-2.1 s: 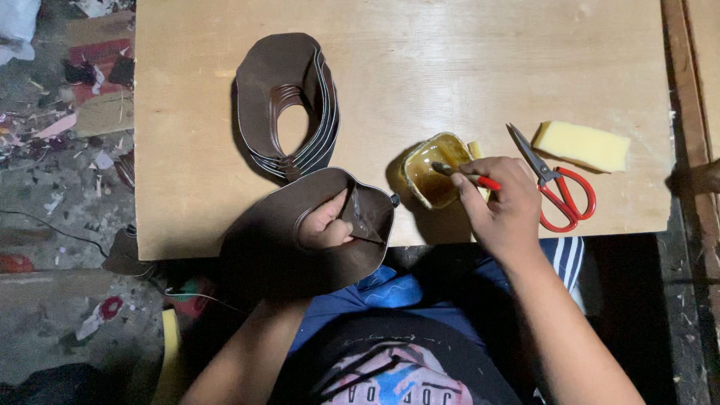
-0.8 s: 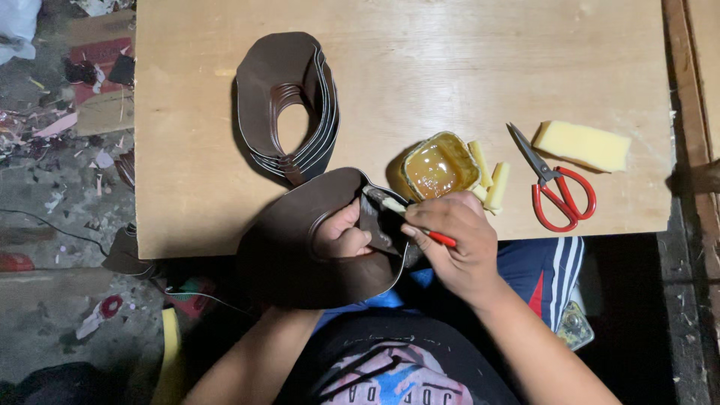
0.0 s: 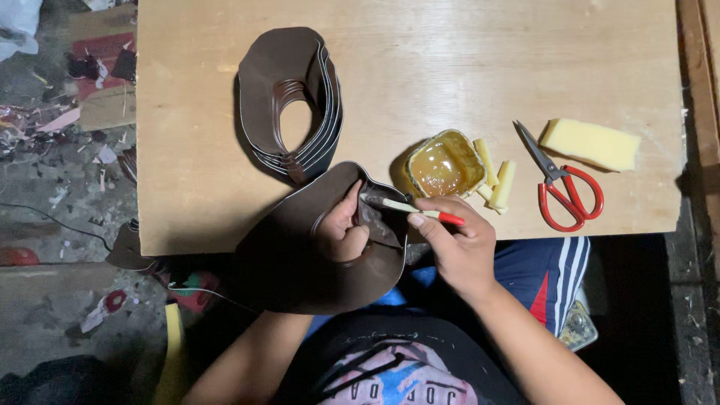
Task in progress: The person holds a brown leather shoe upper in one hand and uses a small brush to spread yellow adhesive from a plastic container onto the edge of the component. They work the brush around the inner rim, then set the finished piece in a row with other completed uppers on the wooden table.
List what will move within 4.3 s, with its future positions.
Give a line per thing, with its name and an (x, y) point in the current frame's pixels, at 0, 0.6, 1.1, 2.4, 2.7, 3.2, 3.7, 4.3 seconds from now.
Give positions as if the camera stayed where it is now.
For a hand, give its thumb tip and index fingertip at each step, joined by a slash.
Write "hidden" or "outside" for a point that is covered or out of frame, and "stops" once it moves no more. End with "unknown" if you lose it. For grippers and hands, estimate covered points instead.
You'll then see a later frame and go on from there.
small brush with red-tipped handle: (413, 210) (395, 223) (395, 226) (428, 237) (420, 246) (413, 248) (413, 242) (411, 240)
brown leather shoe upper: (322, 241) (312, 243) (310, 237) (314, 272) (313, 277) (314, 241) (314, 238) (323, 264)
left hand: (363, 229)/(370, 179) (346, 206)/(343, 197) (342, 208)/(346, 209) (349, 234)/(347, 226) (351, 220)/(348, 214) (351, 221)/(370, 213) (352, 215)/(370, 210) (357, 220)/(369, 217)
right hand: (417, 222)/(421, 206) (399, 234)/(396, 222) (402, 238)/(399, 231) (435, 247)/(435, 239) (424, 253)/(422, 249) (415, 265)/(416, 252) (416, 258)/(420, 245) (417, 248)/(419, 240)

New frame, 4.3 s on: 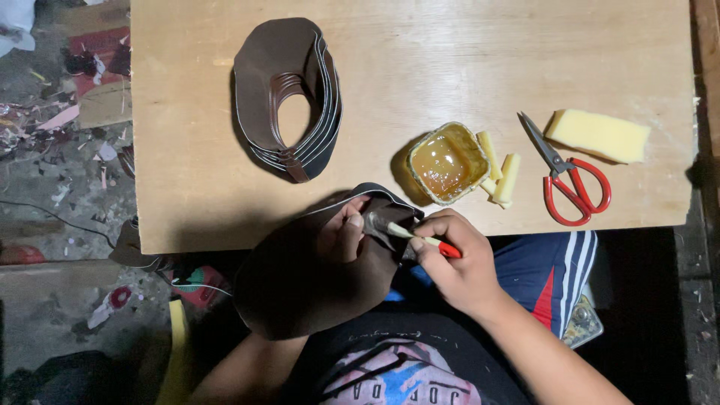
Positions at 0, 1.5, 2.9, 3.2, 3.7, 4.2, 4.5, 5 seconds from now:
small brush with red-tipped handle: (413, 236) (382, 224) (382, 231) (378, 237) (389, 246) (394, 250) (454, 175) (457, 237)
brown leather shoe upper: (324, 261) (327, 240) (319, 194) (319, 215) (325, 239) (331, 240) (328, 191) (334, 172)
left hand: (358, 216)/(370, 212) (344, 200)/(358, 186) (344, 201)/(354, 201) (347, 206)/(359, 198) (350, 214)/(359, 205) (350, 216)/(359, 213) (335, 198)/(342, 198) (342, 190)/(349, 191)
right hand: (419, 244)/(421, 236) (391, 253)/(388, 239) (389, 261)/(387, 246) (387, 263)/(386, 251) (391, 260)/(390, 251) (399, 269)/(396, 259) (459, 194)/(465, 181) (462, 252)/(460, 244)

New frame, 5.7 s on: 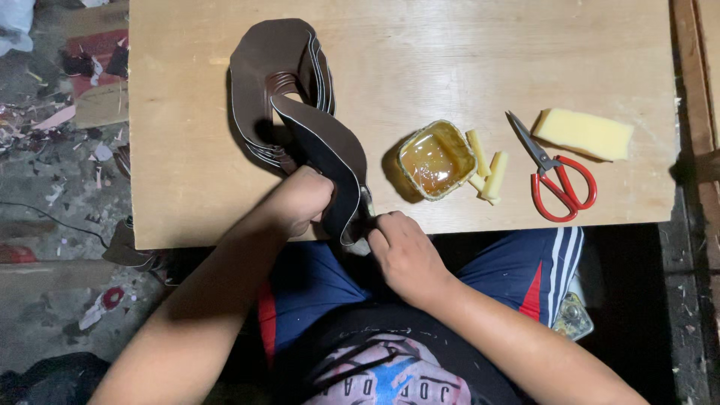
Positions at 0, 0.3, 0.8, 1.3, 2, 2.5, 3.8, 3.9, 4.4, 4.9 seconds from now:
small brush with red-tipped handle: (370, 210) (367, 210) (373, 222) (381, 213) (380, 225) (373, 219) (393, 232) (387, 228) (399, 215) (384, 212)
brown leather shoe upper: (330, 164) (333, 168) (338, 171) (340, 164) (319, 179) (312, 200) (315, 231) (315, 231) (319, 206) (315, 165)
left hand: (339, 191)/(342, 196) (337, 193)/(341, 199) (338, 188)/(344, 193) (343, 181)/(352, 187) (339, 180)/(351, 177) (342, 182)/(353, 175) (338, 201)/(347, 177) (338, 196)/(348, 174) (345, 187)/(351, 176) (328, 191)/(331, 200)
right hand: (376, 257)/(375, 245) (366, 242)/(367, 230) (379, 253)/(380, 242) (389, 257)/(392, 250) (393, 249)/(394, 244) (382, 241)/(381, 231) (399, 234)/(400, 230) (393, 232)/(396, 228) (402, 226)/(413, 220) (387, 217)/(394, 211)

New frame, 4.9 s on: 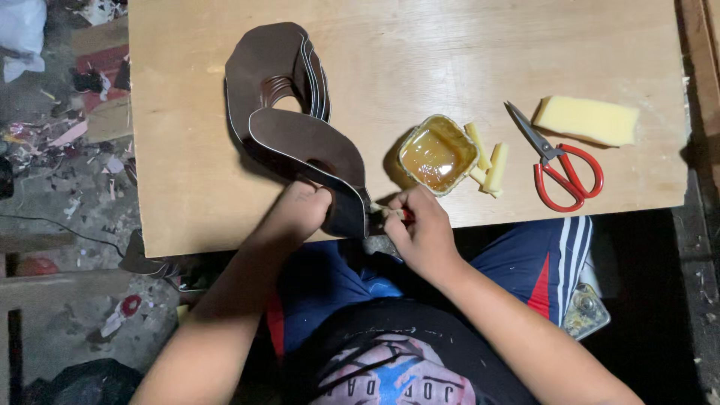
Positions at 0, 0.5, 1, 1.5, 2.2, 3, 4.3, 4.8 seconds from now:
small brush with red-tipped handle: (386, 210) (367, 196) (370, 202) (370, 220) (407, 219) (458, 217) outside (349, 99)
brown leather shoe upper: (316, 166) (296, 170) (295, 193) (312, 237) (314, 241) (294, 225) outside outside
left hand: (331, 192)/(334, 201) (330, 195)/(339, 185) (331, 205)/(339, 201) (341, 219)/(337, 211) (349, 224)/(345, 222) (338, 230)/(332, 236) (301, 233)/(308, 233) (308, 212)/(319, 215)
right hand: (389, 215)/(396, 208) (371, 213)/(374, 202) (372, 216)/(379, 207) (383, 253)/(380, 239) (408, 277)/(412, 273) (465, 233)/(494, 225) outside (354, 112)/(336, 103)

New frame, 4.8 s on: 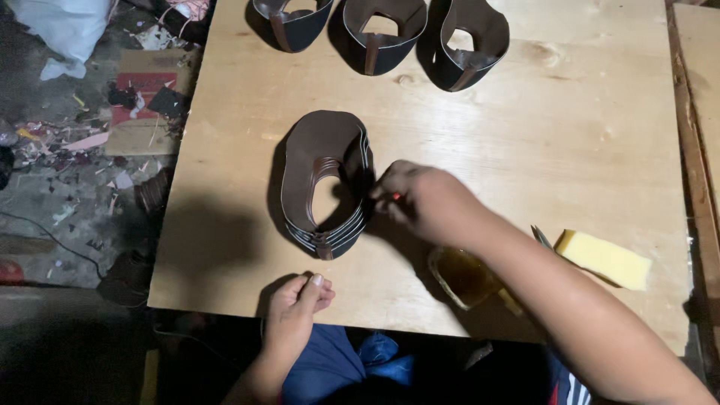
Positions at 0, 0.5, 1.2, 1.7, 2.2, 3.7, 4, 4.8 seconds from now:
small brush with red-tipped handle: (394, 197) (379, 202) (380, 204) (365, 134) (390, 404) (507, 312) (497, 275) (447, 320)
brown leather shoe upper: (322, 173) (326, 163) (325, 166) (328, 145) (290, 347) (304, 317) (318, 304) (346, 331)
left hand: (319, 282)/(328, 286) (330, 279)/(333, 283) (343, 289)/(313, 255) (353, 279)/(334, 231) (326, 285)/(342, 277) (350, 290)/(359, 262) (365, 274)/(369, 250) (370, 317)/(386, 283)
right hand: (396, 209)/(381, 198) (299, 214)/(313, 208) (290, 209)/(291, 176) (337, 138)/(342, 131) outside/(371, 394) (500, 326)/(481, 301) (487, 280)/(497, 265) (444, 332)/(446, 317)

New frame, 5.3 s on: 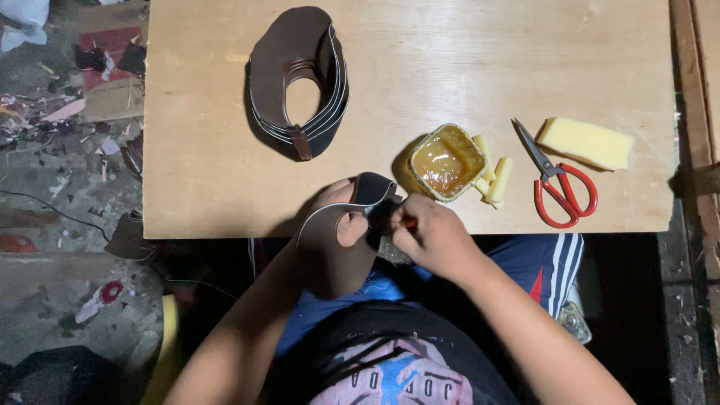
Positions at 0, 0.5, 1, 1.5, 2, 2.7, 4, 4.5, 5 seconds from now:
small brush with red-tipped handle: (398, 220) (461, 189) (474, 196) (369, 206) (377, 208) (374, 220) (471, 207) (381, 211) (373, 218)
brown leather shoe upper: (341, 234) (340, 190) (326, 175) (336, 178) (346, 178) (358, 198) (348, 186) (359, 212) (326, 228)
left hand: (361, 216)/(383, 193) (355, 211)/(362, 195) (343, 205)/(355, 196) (345, 208)/(357, 180) (350, 205)/(359, 182) (357, 216)/(366, 183) (349, 205)/(354, 172) (358, 217)/(373, 195) (347, 229)/(360, 206)
right hand: (397, 231)/(403, 221) (453, 194)/(460, 186) (466, 206)/(471, 194) (376, 231)/(376, 221) (382, 239)/(383, 221) (384, 245)/(385, 235) (474, 207)/(478, 199) (389, 243)/(392, 233) (382, 247)/(378, 233)

